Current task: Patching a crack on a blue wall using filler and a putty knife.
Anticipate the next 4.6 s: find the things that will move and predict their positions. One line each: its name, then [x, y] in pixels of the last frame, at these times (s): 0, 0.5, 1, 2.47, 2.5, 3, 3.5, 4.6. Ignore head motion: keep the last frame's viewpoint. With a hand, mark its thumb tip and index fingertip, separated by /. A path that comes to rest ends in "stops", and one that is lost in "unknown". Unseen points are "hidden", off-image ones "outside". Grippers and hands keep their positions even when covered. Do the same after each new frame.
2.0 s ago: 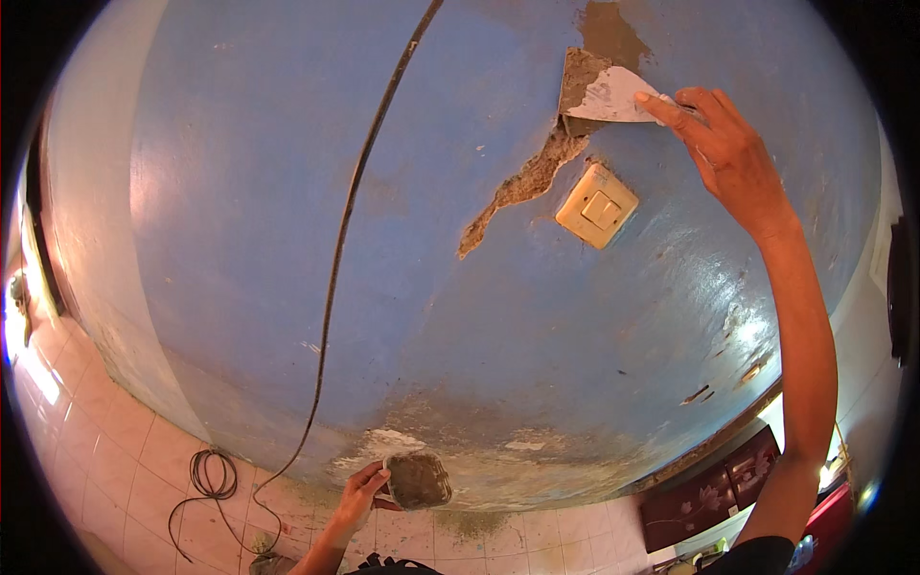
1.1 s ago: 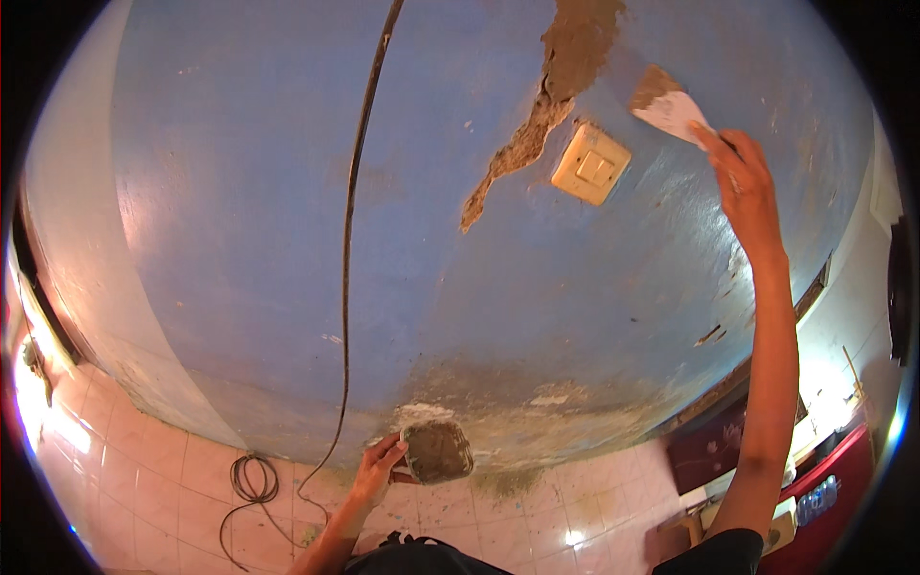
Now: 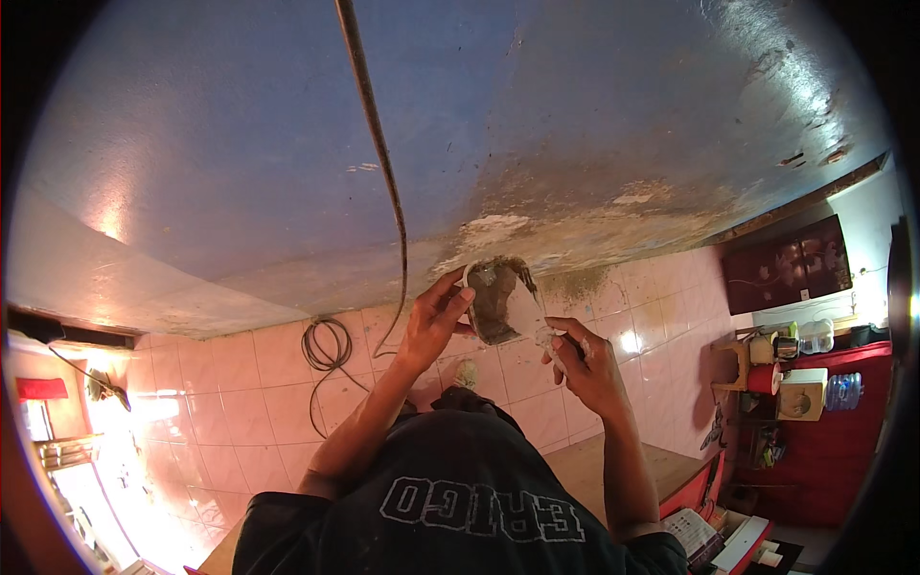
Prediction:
white putty knife: [529, 319] [535, 321] [699, 120] [637, 40] [639, 31] [664, 31] [657, 64] [694, 41]
right hand: [556, 340]/[547, 324] [567, 332]/[547, 323] [713, 194]/[707, 149] [635, 97]/[648, 41] [639, 97]/[652, 39] [675, 98]/[682, 42] [662, 129]/[670, 76] [726, 82]/[710, 42]

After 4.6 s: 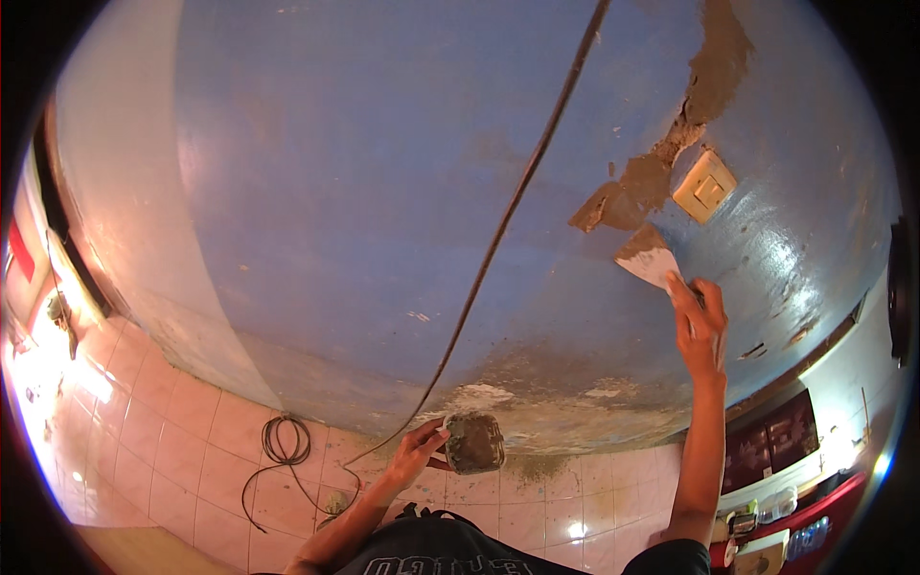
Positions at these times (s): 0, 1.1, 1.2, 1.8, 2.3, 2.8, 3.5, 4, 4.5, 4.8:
white putty knife: [661, 272] [497, 424] [497, 435] [508, 441] [540, 454] [511, 473] [608, 335] [603, 249] [624, 230] [621, 274]
small square tub of filler: [473, 443] [472, 400] [470, 405] [471, 412] [461, 420] [466, 438] [455, 444] [448, 449] [452, 447] [446, 453]
left hand: [444, 432]/[448, 420] [448, 402]/[448, 392] [444, 406]/[445, 397] [445, 411]/[447, 399] [434, 418]/[431, 403] [445, 433]/[438, 418] [426, 440]/[425, 428] stops
right hand: [680, 299]/[670, 273] [512, 461]/[509, 438] [512, 471]/[508, 448] [527, 457]/[510, 460] [554, 462]/[546, 467] [529, 463]/[524, 474] [611, 377]/[610, 355] [635, 280]/[617, 262] [639, 277]/[634, 246] [633, 314]/[628, 285]

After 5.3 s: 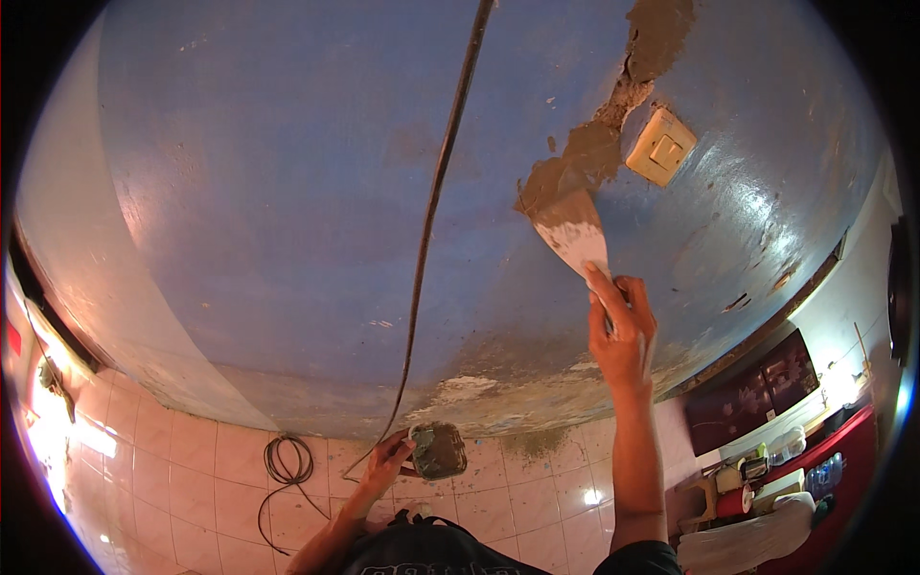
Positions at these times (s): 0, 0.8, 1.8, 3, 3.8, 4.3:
white putty knife: [585, 252] [622, 239] [617, 226] [602, 184] [575, 208] [595, 225]
small square tub of filler: [437, 450] [444, 451] [448, 455] [423, 472] [429, 464] [459, 462]
left hand: [412, 442]/[413, 429] [419, 443]/[419, 430] [422, 444]/[424, 432] [399, 457]/[404, 445] [400, 455]/[404, 444] [431, 459]/[432, 446]
right hand: [601, 297]/[595, 264] [644, 271]/[630, 245] [599, 286]/[616, 244] [581, 212]/[608, 194] [570, 272]/[581, 216] [614, 264]/[607, 236]

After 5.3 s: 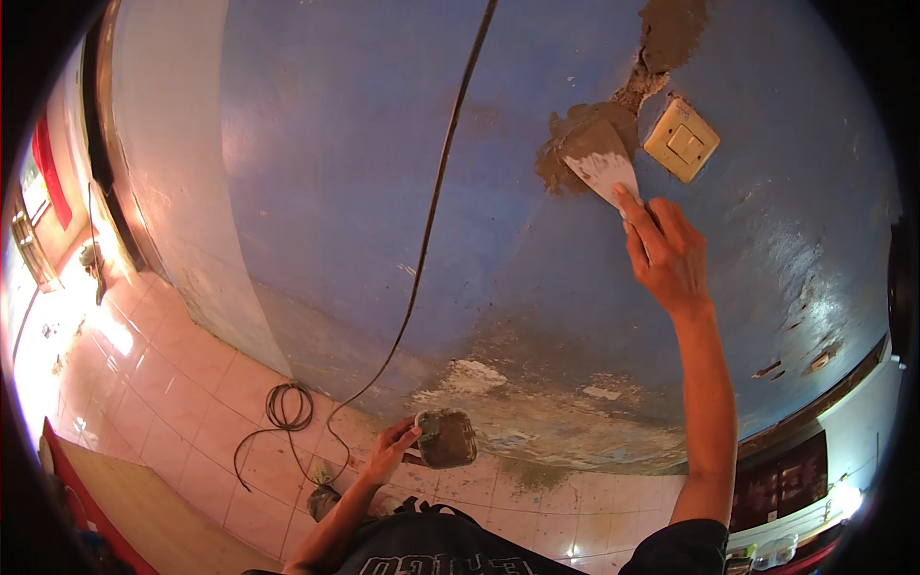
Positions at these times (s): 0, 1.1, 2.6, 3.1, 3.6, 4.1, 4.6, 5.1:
white putty knife: [614, 178] [615, 189] [628, 221] [641, 215] [647, 222] [610, 217] [629, 185] [589, 390]
small square tub of filler: [446, 438] [448, 443] [453, 440] [453, 440] [457, 442] [457, 443] [460, 439] [465, 433]
left hand: [416, 428]/[423, 418] [420, 432]/[429, 423] [423, 429]/[431, 419] [425, 429]/[433, 420] [428, 429]/[436, 419] [427, 432]/[435, 422] [433, 427]/[441, 418] [436, 419]/[442, 410]
right hand: [635, 223]/[619, 187] [631, 231]/[619, 196] [650, 255]/[633, 220] [661, 255]/[646, 219] [662, 260]/[653, 222] [629, 258]/[616, 224] [647, 230]/[638, 194] [598, 421]/[603, 393]

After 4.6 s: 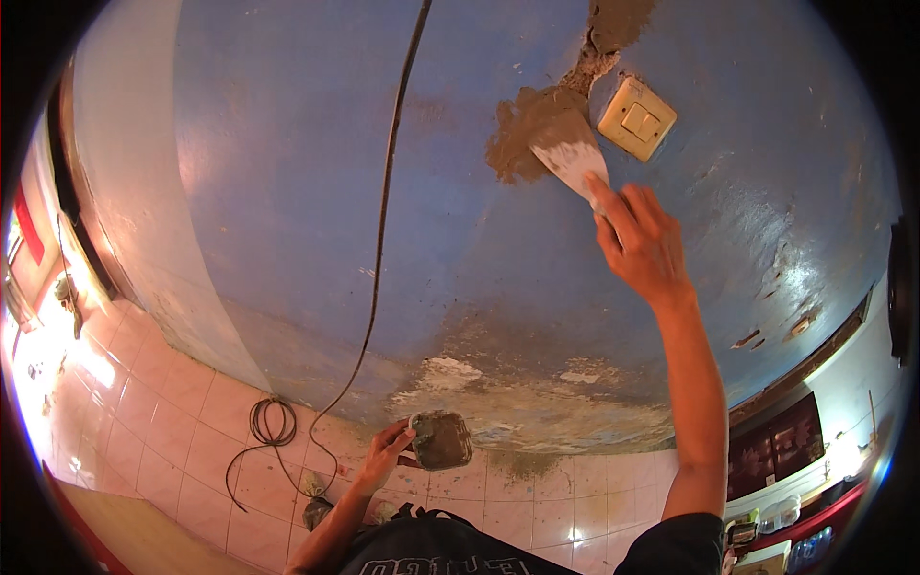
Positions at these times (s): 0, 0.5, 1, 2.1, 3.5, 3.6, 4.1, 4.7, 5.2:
white putty knife: [582, 168] [562, 380] [494, 434] [454, 469] [610, 132] [612, 127] [629, 197] [580, 113] [530, 189]
small square tub of filler: [440, 440] [444, 434] [444, 428] [432, 456] [448, 413] [450, 414] [458, 425] [434, 429] [405, 423]
left hand: [411, 430]/[418, 420] [413, 423]/[419, 413] [410, 418]/[416, 404] [408, 443]/[411, 432] [413, 398]/[422, 393] [417, 399]/[426, 394] [425, 405]/[434, 402] [401, 409]/[410, 404] [377, 398]/[386, 396]
right hand: [606, 213]/[592, 176] [575, 410]/[577, 381] [511, 453]/[507, 448] [476, 476]/[468, 482] [648, 184]/[624, 136] [648, 179]/[626, 131] [645, 256]/[638, 206] [570, 176]/[586, 127] [531, 242]/[543, 200]

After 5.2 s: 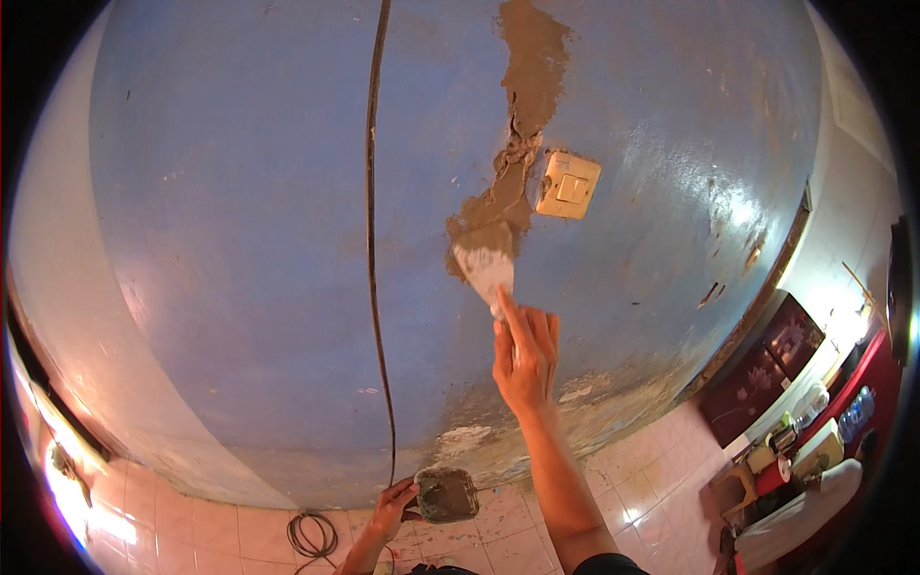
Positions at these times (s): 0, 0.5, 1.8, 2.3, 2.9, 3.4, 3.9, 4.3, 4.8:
white putty knife: [492, 276] [521, 204] [602, 208] [620, 222] [607, 193] [586, 282] [513, 448] [492, 469] [478, 491]
small square tub of filler: [446, 494] [444, 496] [453, 501] [457, 495] [459, 487] [472, 486] [460, 466] [462, 479] [459, 490]
left hand: [413, 484]/[418, 479] [410, 483]/[413, 477] [421, 488]/[424, 481] [421, 485]/[428, 476] [427, 482]/[432, 473] [438, 482]/[443, 473] [426, 464]/[430, 454] [432, 475]/[433, 463] [434, 484]/[432, 474]
right hand: [507, 319]/[508, 285] [515, 264]/[526, 218] [623, 238]/[610, 214] [648, 250]/[626, 229] [618, 217]/[605, 205] [608, 304]/[595, 293] [537, 454]/[537, 447] [510, 478]/[514, 470] [495, 498]/[495, 501]

